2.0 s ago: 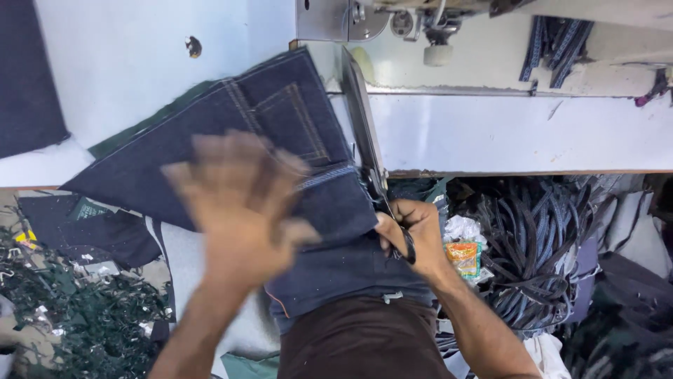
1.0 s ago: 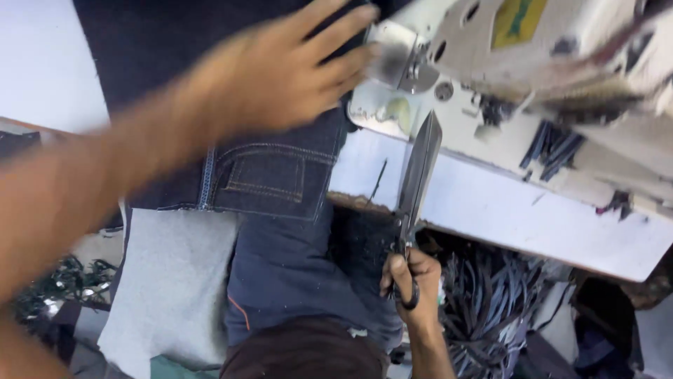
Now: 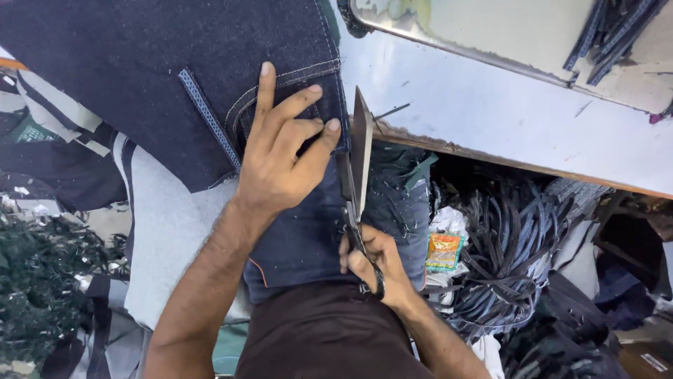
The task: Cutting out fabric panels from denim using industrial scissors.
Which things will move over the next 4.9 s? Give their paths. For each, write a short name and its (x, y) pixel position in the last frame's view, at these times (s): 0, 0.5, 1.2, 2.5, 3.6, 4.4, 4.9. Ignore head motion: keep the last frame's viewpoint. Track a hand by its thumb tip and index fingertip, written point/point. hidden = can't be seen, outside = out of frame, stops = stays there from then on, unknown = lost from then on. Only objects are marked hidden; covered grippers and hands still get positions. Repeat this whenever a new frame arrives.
large metal scissors: (353, 216) (352, 211) (353, 181) (351, 139) outside outside outside
denim panel with coin pocket: (189, 58) (188, 49) (166, 54) (96, 28) outside (37, 217) (62, 254)
left hand: (337, 129)/(333, 133) (335, 131)/(332, 134) (329, 162)/(328, 158) (319, 199)/(318, 192) (272, 52)/outside unknown
right hand: (351, 259)/(343, 253) (345, 249)/(348, 259) (344, 216)/(353, 228) (333, 165)/(337, 185) (366, 15)/(414, 37) (224, 180)/(195, 160) (100, 169)/(81, 151)

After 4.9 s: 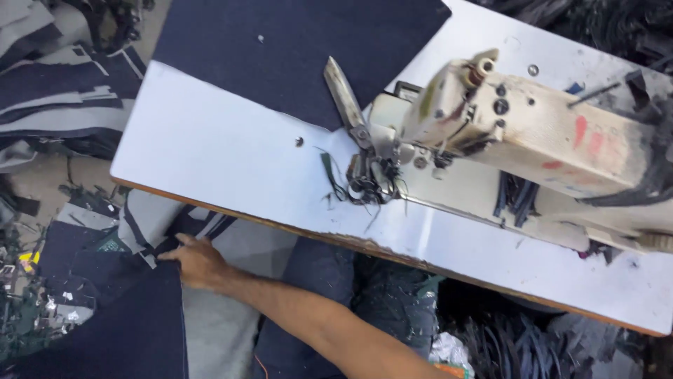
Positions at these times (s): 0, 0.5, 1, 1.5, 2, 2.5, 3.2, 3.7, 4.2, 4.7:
large metal scissors: (361, 137) (361, 137) (361, 137) (361, 137) (366, 154) (418, 254) (442, 219) stops
denim panel with coin pocket: (121, 332) (75, 341) outside (181, 355) outside stops
denim panel with embroidered B: (294, 53) (294, 53) (294, 53) (294, 53) (329, 102) (165, 154) (143, 284) (183, 260) (241, 236) (262, 218)
right hand: (160, 278)/(153, 264) (218, 213)/(224, 200) (271, 253)/(258, 255) (268, 276)/(260, 268) (366, 213)/(378, 185) (413, 292)/(435, 290) (282, 251)/(291, 213) (245, 254)/(247, 259) (302, 254)/(302, 245) (306, 275)/(303, 291)

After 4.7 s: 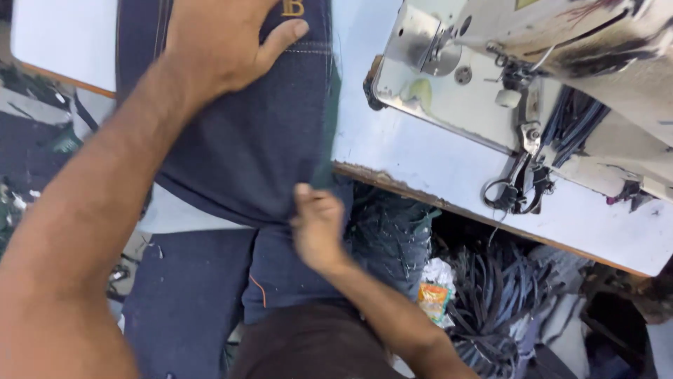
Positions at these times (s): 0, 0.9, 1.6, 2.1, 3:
large metal scissors: (529, 137) (536, 127) (445, 215) (445, 216) (433, 240)
denim panel with embroidered B: (247, 121) (264, 127) (271, 133) stops
right hand: (306, 190)/(303, 208) (490, 196)/(523, 175) (402, 281)/(437, 277) (403, 282)/(441, 289) (413, 306)/(419, 310)

